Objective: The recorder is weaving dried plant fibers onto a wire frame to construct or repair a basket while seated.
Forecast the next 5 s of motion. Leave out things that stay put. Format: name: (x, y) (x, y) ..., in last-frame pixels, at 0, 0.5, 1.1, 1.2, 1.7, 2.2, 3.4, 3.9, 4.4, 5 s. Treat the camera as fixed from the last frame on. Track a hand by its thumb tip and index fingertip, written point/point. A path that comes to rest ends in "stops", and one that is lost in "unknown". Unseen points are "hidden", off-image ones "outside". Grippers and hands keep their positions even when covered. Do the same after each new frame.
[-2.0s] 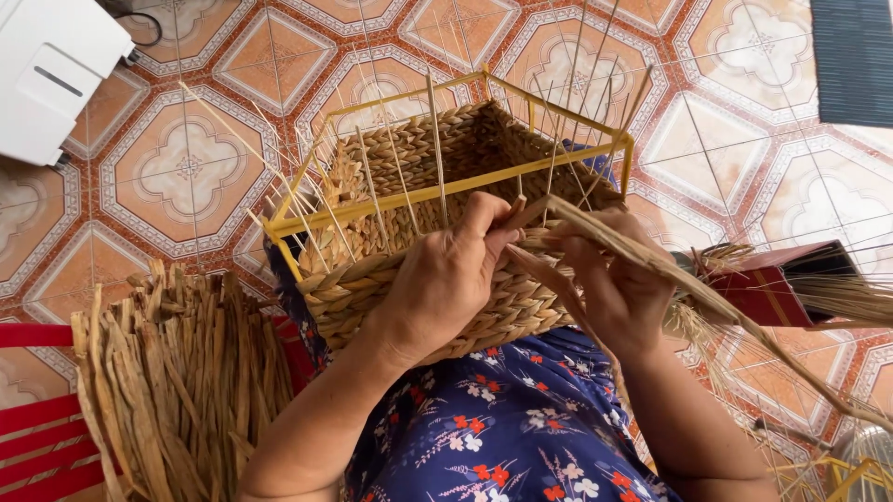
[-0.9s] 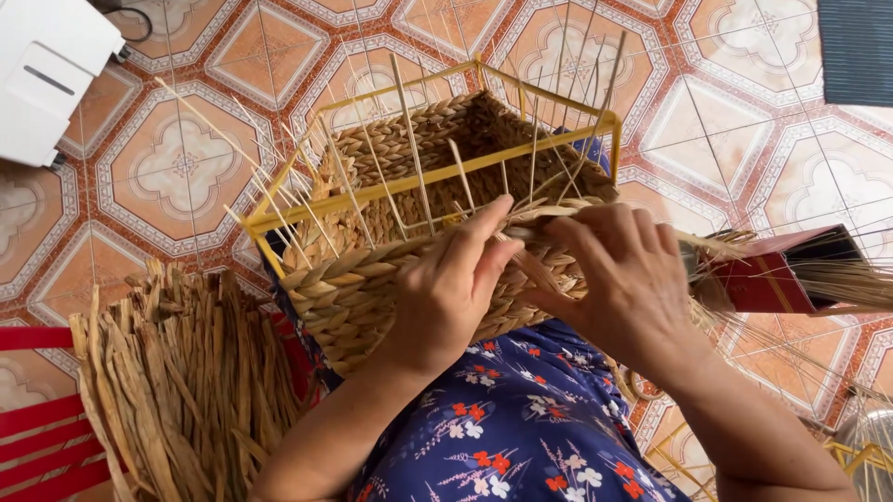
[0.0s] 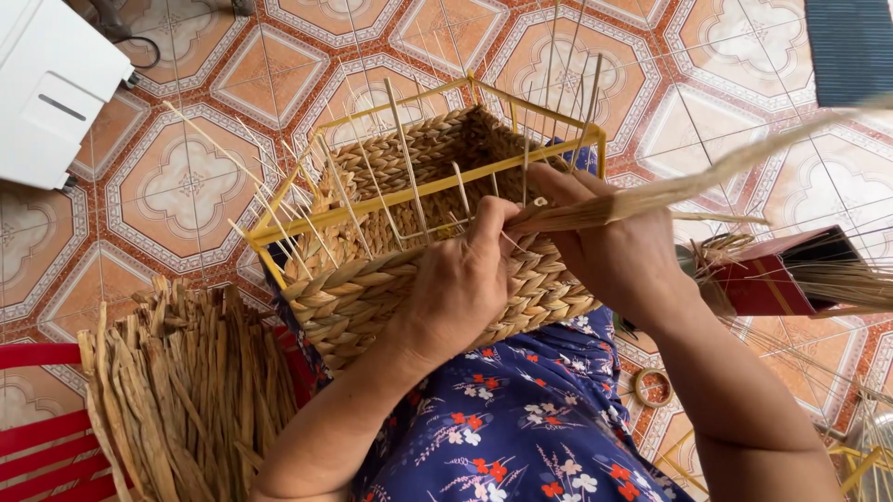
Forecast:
long dried fiber strand: (670, 191) (680, 212) (621, 295) (576, 267) (672, 188) (669, 147) (681, 181) (673, 112) (692, 146) (650, 266)
dried fiber strand: (705, 218) (573, 268) (640, 317) (638, 272) (626, 278) (580, 245) hidden hidden (586, 246) (601, 199)
left hand: (503, 235)/(508, 218) (529, 223)/(519, 221) (510, 220)/(508, 207) (499, 228)/(492, 213) (553, 225)/(543, 213) (536, 211)/(531, 205) (571, 223)/(562, 209) (552, 220)/(543, 212) (549, 192)/(541, 192) (570, 194)/(569, 177)
right hand: (543, 215)/(540, 180) (584, 252)/(576, 233) (569, 228)/(590, 214) (569, 254)/(595, 230) (601, 219)/(610, 205) (599, 204)/(594, 198) (634, 197)/(637, 184) (576, 203)/(569, 167) (656, 195)/(631, 200) (625, 194)/(626, 192)

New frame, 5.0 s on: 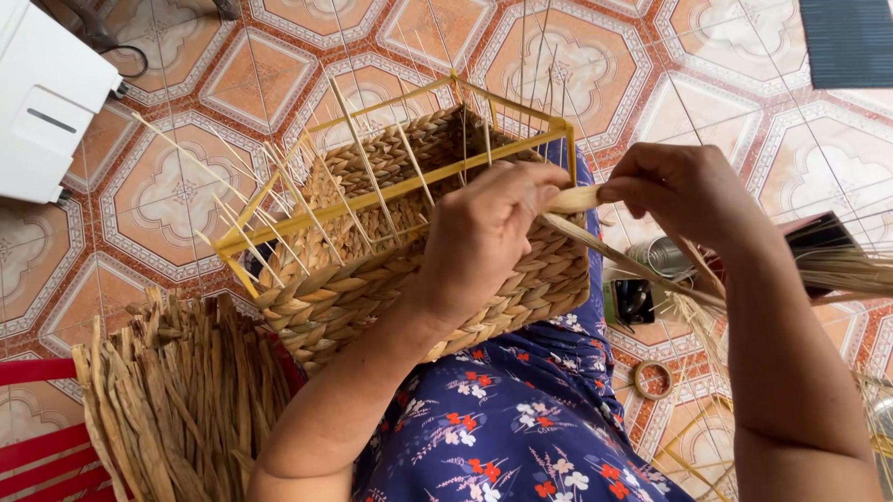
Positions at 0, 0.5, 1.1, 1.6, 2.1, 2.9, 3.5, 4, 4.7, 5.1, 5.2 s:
woven basket with yellow wire frame: (412, 237) (409, 241) (411, 240) (410, 235) (410, 247) (406, 244) (402, 250) (406, 252) (399, 254) (411, 248) (414, 251)
long dried fiber strand: (635, 265) (617, 210) (472, 81) (628, 283) (633, 286) (524, 328) (500, 338) (538, 335) (561, 330) (580, 326) (579, 322)
dried fiber strand: (586, 198) (587, 208) (588, 221) (550, 141) (702, 175) (713, 161) (599, 101) (585, 66) (556, 67) (530, 227) (538, 228)
left hand: (552, 196)/(550, 178) (563, 228)/(559, 191) (563, 207)/(555, 191) (542, 182)/(539, 171) (591, 228)/(587, 180) (562, 199)/(563, 187) (536, 186)/(538, 154) (537, 186)/(527, 174) (550, 223)/(529, 202) (513, 266)/(516, 247) (525, 285)/(523, 247)
right hand: (612, 191)/(613, 189) (620, 220)/(628, 207) (583, 168)/(575, 148) (636, 150)/(619, 131) (763, 178)/(750, 177) (565, 170)/(568, 163) (568, 187)/(561, 148) (559, 208)/(545, 186) (560, 219)/(575, 184) (576, 219)/(590, 195) (576, 219)/(586, 200)

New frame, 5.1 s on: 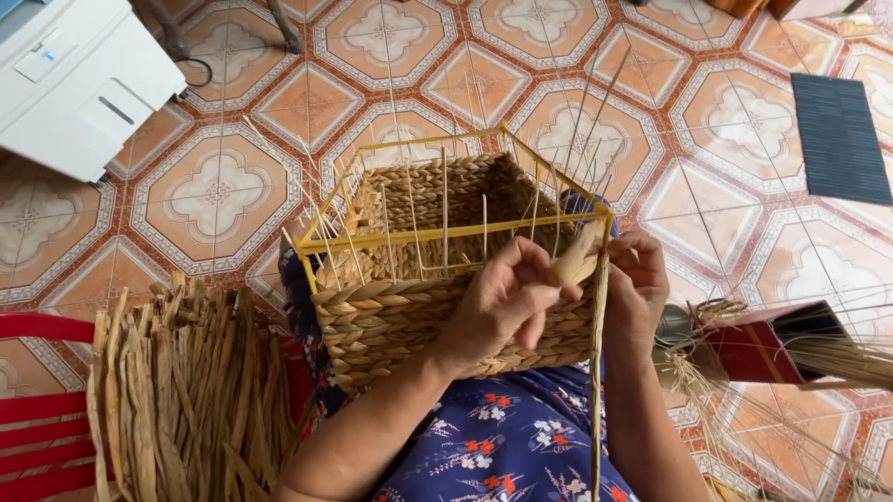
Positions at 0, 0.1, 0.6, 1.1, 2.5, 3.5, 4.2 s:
woven basket with yellow wire frame: (453, 262) (455, 265) (455, 243) (463, 255) stops
long dried fiber strand: (597, 363) (597, 358) (624, 359) (451, 228) (458, 305) (503, 322) (472, 186)
dried fiber strand: (575, 258) (580, 261) (417, 329) (465, 377) hidden (413, 289) (449, 294)
left hand: (555, 290)/(558, 275) (562, 311)/(562, 277) (415, 332)/(425, 363) (540, 280)/(560, 265) (512, 255)/(538, 268) (490, 271)/(493, 255) (477, 222)/(521, 237)
right hand: (606, 262)/(622, 243) (606, 262)/(619, 246) (622, 259)/(622, 228) (599, 236)/(600, 229) (581, 258)/(579, 238) (572, 234)/(574, 231) (555, 246)/(562, 234)

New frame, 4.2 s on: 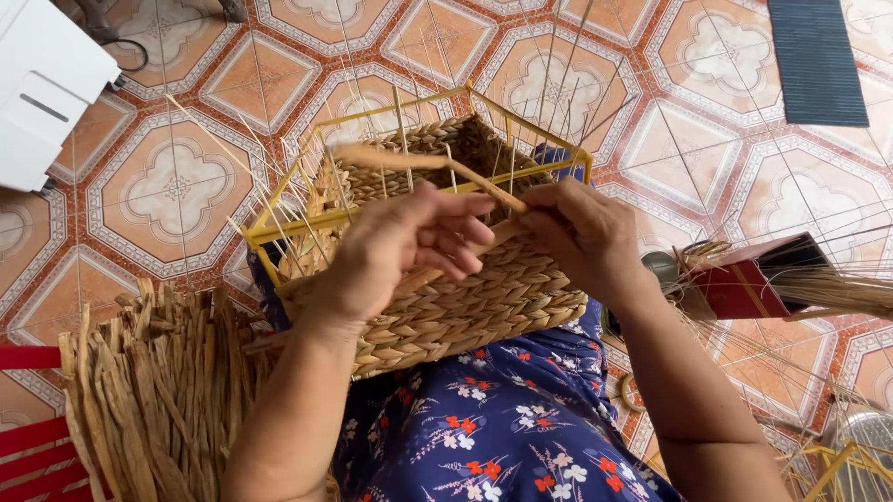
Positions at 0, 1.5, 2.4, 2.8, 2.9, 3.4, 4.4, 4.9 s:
long dried fiber strand: (433, 162) (483, 247) (424, 155) (352, 95) (368, 120) (472, 265) (496, 145) (442, 278)
dried fiber strand: (419, 279) (320, 335) (326, 320) (329, 313) (329, 306) (330, 275) (453, 226) (349, 266)
left hand: (438, 200)/(487, 212) (473, 258)/(474, 232) (497, 228)/(498, 212) (508, 194)/(515, 168) (508, 201)/(504, 190) (461, 255)/(458, 236) (468, 232)/(472, 206) (422, 255)/(405, 243)
right hand: (525, 217)/(532, 204) (507, 246)/(499, 217) (519, 212)/(522, 203) (530, 211)/(533, 204) (533, 206)/(534, 200) (502, 225)/(504, 217) (493, 223)/(498, 214) (477, 236)/(475, 228)

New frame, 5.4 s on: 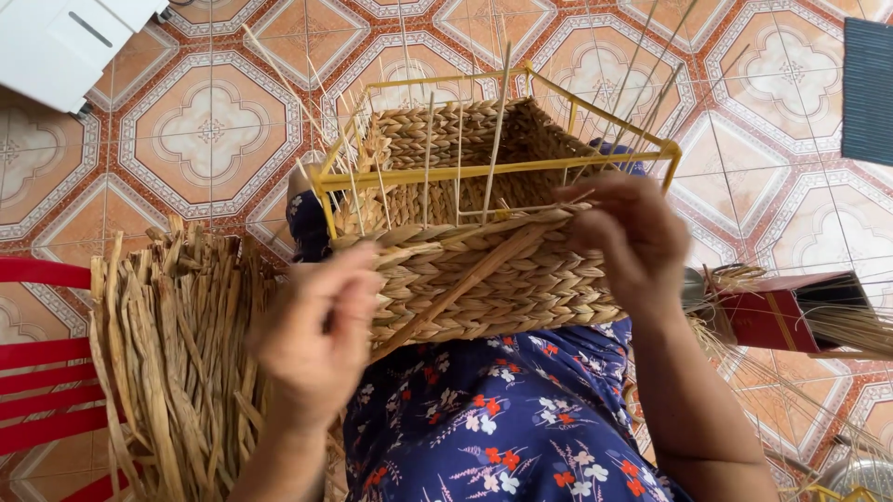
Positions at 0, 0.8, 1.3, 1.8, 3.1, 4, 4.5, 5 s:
woven basket with yellow wire frame: (486, 212) (501, 208) (499, 209) (498, 206) stops
long dried fiber strand: (460, 286) (460, 286) (460, 286) (460, 286) hidden (421, 349) (525, 245) (512, 285)
thick dried fiber strand: hidden hidden (135, 305) hidden (539, 235) (415, 297) (384, 171) (467, 319)
left hand: (355, 273)/(350, 249) (198, 346)/(188, 341) (152, 334)/(144, 319) unknown
right hand: (594, 207)/(592, 196) (673, 202)/(667, 204) (666, 205)/(659, 205) (649, 203)/(642, 199) (553, 262)/(562, 248) (520, 235)/(525, 211) (528, 221)/(534, 203) (560, 240)/(533, 212)

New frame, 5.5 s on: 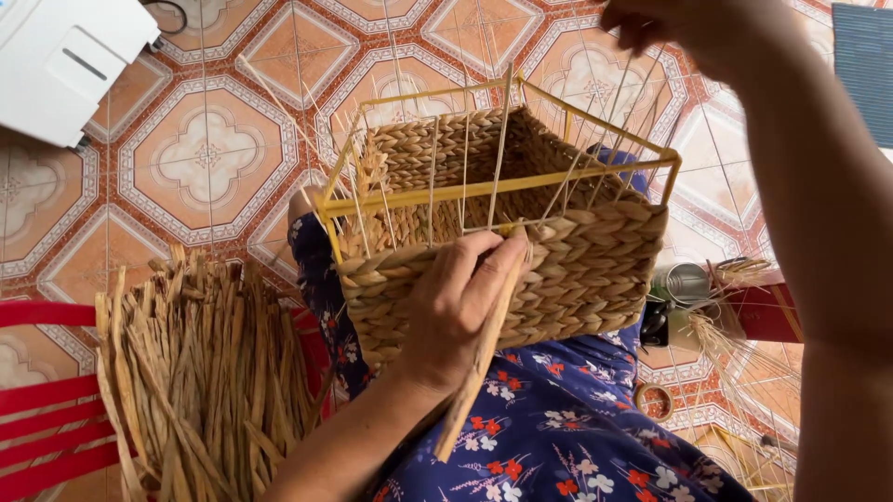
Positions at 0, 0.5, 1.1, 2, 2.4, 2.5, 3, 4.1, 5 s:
woven basket with yellow wire frame: (495, 223) (489, 229) (493, 235) (493, 225) (491, 222) (491, 223) (490, 221) (493, 234) (492, 242)
long dried fiber strand: hidden hidden hidden (486, 281) (486, 281) (486, 281) (486, 281) (486, 281) (228, 217)
thick dried fiber strand: (481, 349) (491, 341) (516, 299) (499, 244) (495, 244) (495, 245) (482, 310) (379, 323) (470, 202)
left hand: (527, 267)/(521, 235) (521, 270)/(514, 241) (536, 284)/(522, 256) (484, 269)/(494, 243) (494, 265)/(481, 244) (504, 267)/(484, 242) (450, 351)/(438, 370) (441, 326)/(435, 322) (459, 281)/(459, 259)
right hand: (594, 2)/(585, 19) (513, 237)/(498, 240) (513, 222)/(514, 222) (508, 202)/(489, 199) (499, 209)/(480, 208) (501, 213)/(480, 214) (494, 223)/(480, 217) (578, 237)/(600, 203) (494, 245)/(500, 227)

